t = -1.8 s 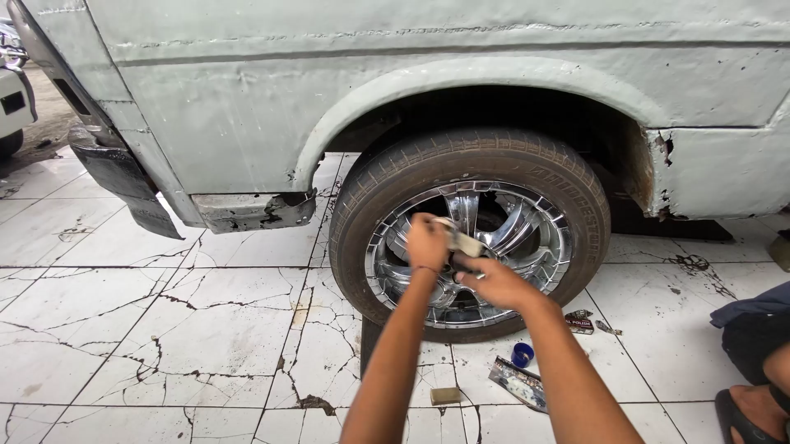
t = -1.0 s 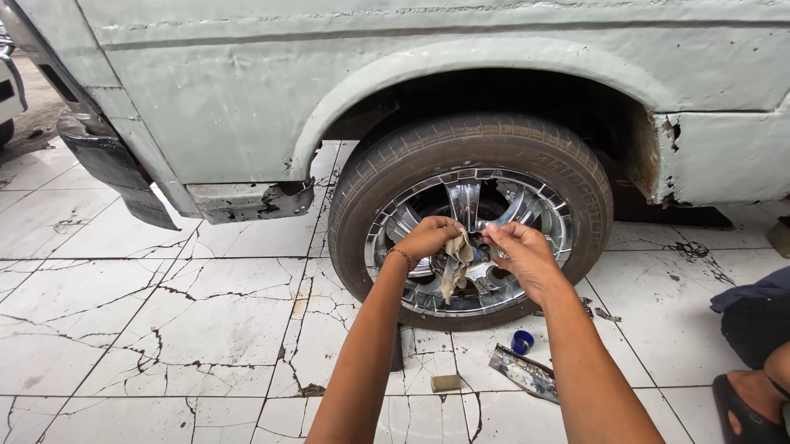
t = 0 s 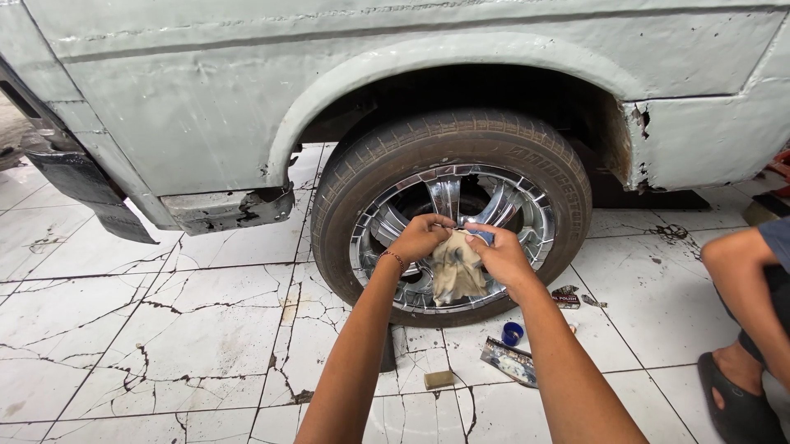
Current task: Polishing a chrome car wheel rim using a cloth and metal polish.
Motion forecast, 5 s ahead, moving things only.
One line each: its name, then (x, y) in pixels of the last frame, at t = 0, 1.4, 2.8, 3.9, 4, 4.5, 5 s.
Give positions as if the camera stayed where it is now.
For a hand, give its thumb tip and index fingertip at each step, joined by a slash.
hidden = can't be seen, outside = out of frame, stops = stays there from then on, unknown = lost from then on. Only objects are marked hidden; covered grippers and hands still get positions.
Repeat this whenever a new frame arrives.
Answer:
stained beige cloth: (456, 268) (459, 246) (481, 249) (466, 262) (477, 260) (484, 271) (455, 279)
left hand: (449, 232)/(454, 228) (457, 233)/(429, 198) (485, 245)/(480, 238) (459, 252)/(448, 235) (470, 258)/(455, 244) (490, 256)/(485, 249) (473, 234)/(468, 247)
right hand: (468, 239)/(462, 227) (484, 234)/(503, 206) (489, 228)/(495, 205) (488, 239)/(492, 219) (489, 239)/(496, 219) (493, 232)/(504, 223) (468, 250)/(477, 226)

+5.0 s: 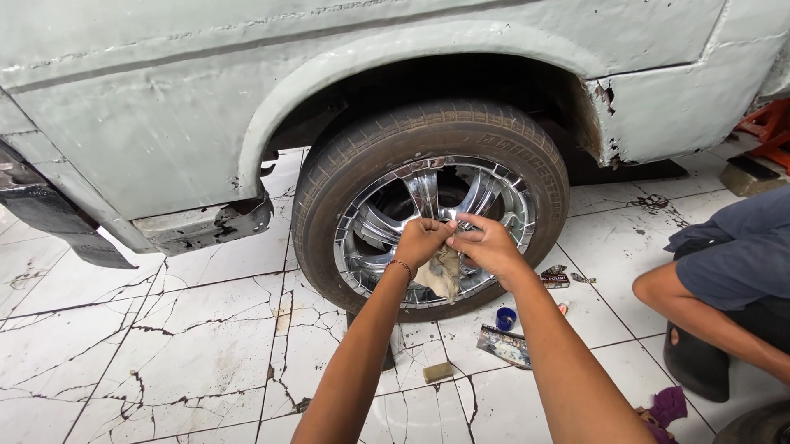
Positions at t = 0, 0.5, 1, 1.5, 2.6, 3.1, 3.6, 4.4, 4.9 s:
stained beige cloth: (439, 270) (454, 249) (447, 261) (458, 277) (436, 248) (425, 275) (432, 269) (440, 252) (438, 243)
left hand: (455, 224)/(451, 237) (423, 211)/(425, 223) (423, 212)/(422, 224) (409, 253)/(408, 249) (418, 212)/(423, 218) (444, 237)/(448, 239) (422, 261)/(418, 259) (426, 255)/(426, 247) (421, 233)/(414, 225)
right hand: (449, 240)/(457, 215) (493, 227)/(489, 209) (471, 224)/(470, 219) (465, 236)/(457, 213) (463, 241)/(462, 213) (440, 252)/(440, 215) (440, 241)/(438, 240) (459, 229)/(457, 222) (453, 243)/(456, 212)

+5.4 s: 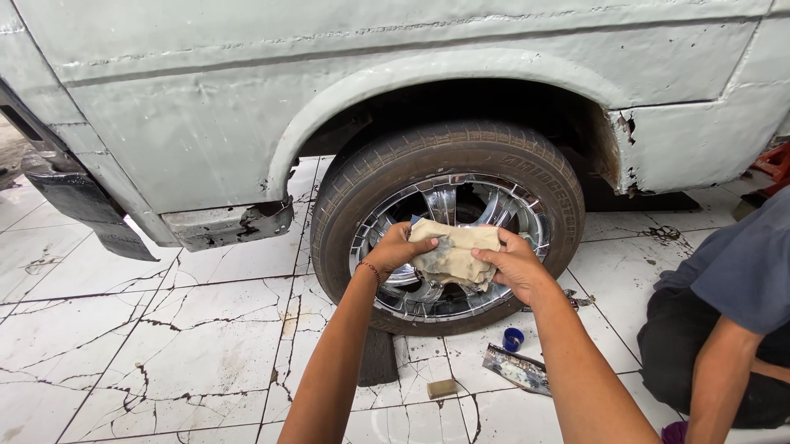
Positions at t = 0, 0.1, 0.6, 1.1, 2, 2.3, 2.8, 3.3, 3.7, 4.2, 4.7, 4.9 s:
stained beige cloth: (454, 254) (451, 258) (434, 262) (458, 284) outside outside outside outside outside outside (475, 342) (496, 335)
left hand: (438, 243)/(431, 237) (438, 242)/(431, 238) (438, 230)/(432, 238) (429, 290)/(427, 276) outside (410, 442)/(417, 438) outside outside outside/(446, 442) outside/(466, 441) (479, 338)/(468, 350) (481, 326)/(483, 333)
right hand: (473, 251)/(477, 229) (474, 250)/(487, 228) (443, 247)/(440, 231) (505, 250)/(501, 244) outside outside/(501, 441) outside outside outside/(489, 436) (494, 436)/(490, 427) (504, 317)/(501, 306) (509, 348)/(501, 327)

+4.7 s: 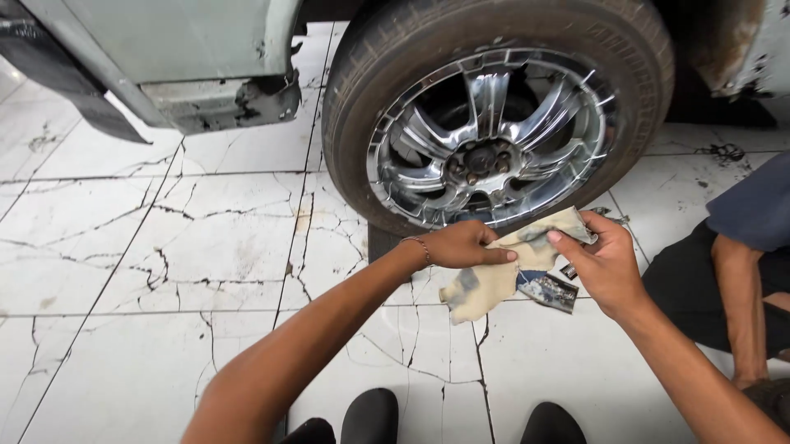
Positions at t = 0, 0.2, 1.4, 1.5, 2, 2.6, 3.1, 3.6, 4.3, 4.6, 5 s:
stained beige cloth: (509, 261) (544, 259) (550, 274) (549, 258) (587, 220) (613, 233) (545, 266) (545, 236) (543, 239) (546, 244) (575, 250)
left hand: (515, 258)/(496, 269) (524, 245)/(523, 253) (536, 235)/(574, 235) (530, 221)/(566, 225) (579, 196)/(613, 173) (613, 218)/(616, 157) (570, 218)/(556, 222) (571, 183)/(556, 185) (566, 187)/(554, 178) (558, 181)/(553, 168) (569, 219)/(568, 178)
right hand: (552, 236)/(550, 222) (561, 276)/(557, 250) (543, 341)/(524, 313) (550, 339)/(537, 300) (537, 271)/(592, 204) (610, 246)/(591, 203) (561, 300)/(515, 244) (555, 279)/(522, 242) (573, 252)/(524, 242) (582, 253)/(531, 226) (599, 245)/(555, 214)

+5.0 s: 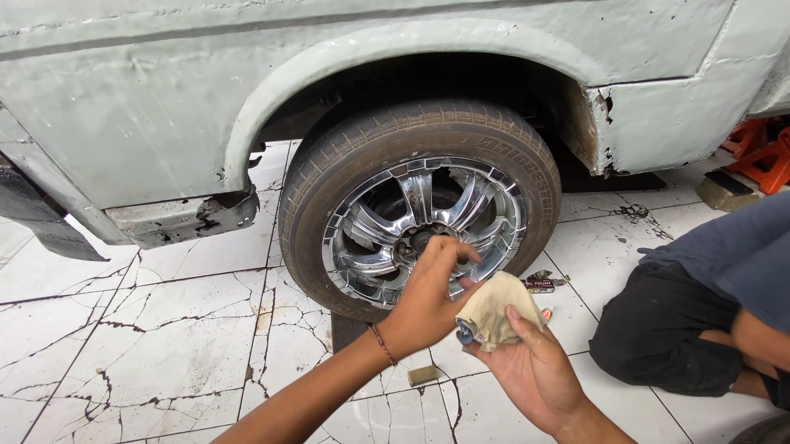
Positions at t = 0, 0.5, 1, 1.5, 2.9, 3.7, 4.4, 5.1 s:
stained beige cloth: (497, 310) (526, 297) (496, 314) (496, 316) (543, 324) (546, 377) (522, 433) (592, 353)
left hand: (484, 286)/(475, 256) (514, 312)/(525, 299) (482, 307)/(495, 294) (484, 305)/(485, 300) (525, 311)/(511, 298) (556, 360)/(541, 370) (519, 417)/(507, 428) (302, 401)/(305, 397)
right hand: (512, 303)/(479, 283) (530, 299)/(509, 277) (509, 318)/(488, 315) (529, 304)/(501, 301) (549, 317)/(534, 305) (537, 383)/(534, 383) outside (594, 346)/(585, 351)

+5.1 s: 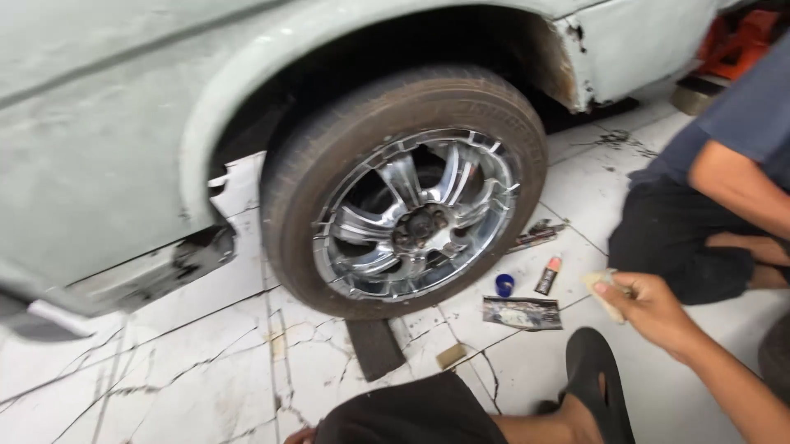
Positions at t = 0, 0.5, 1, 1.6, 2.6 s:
stained beige cloth: (604, 294) (534, 288) (518, 274) (505, 270) (523, 288)
flat printed cardboard smeared with polish: (521, 313) (521, 313) (513, 298) (525, 316) (524, 311)
left hand: (331, 419)/(333, 413) (463, 301)/(466, 291) (507, 287)/(488, 262) (501, 298)/(491, 257) (503, 304)/(487, 260)
right hand: (604, 287)/(596, 292) (533, 290)/(530, 291) (518, 282)/(519, 283) (518, 279)/(505, 276) (520, 291)/(518, 295)

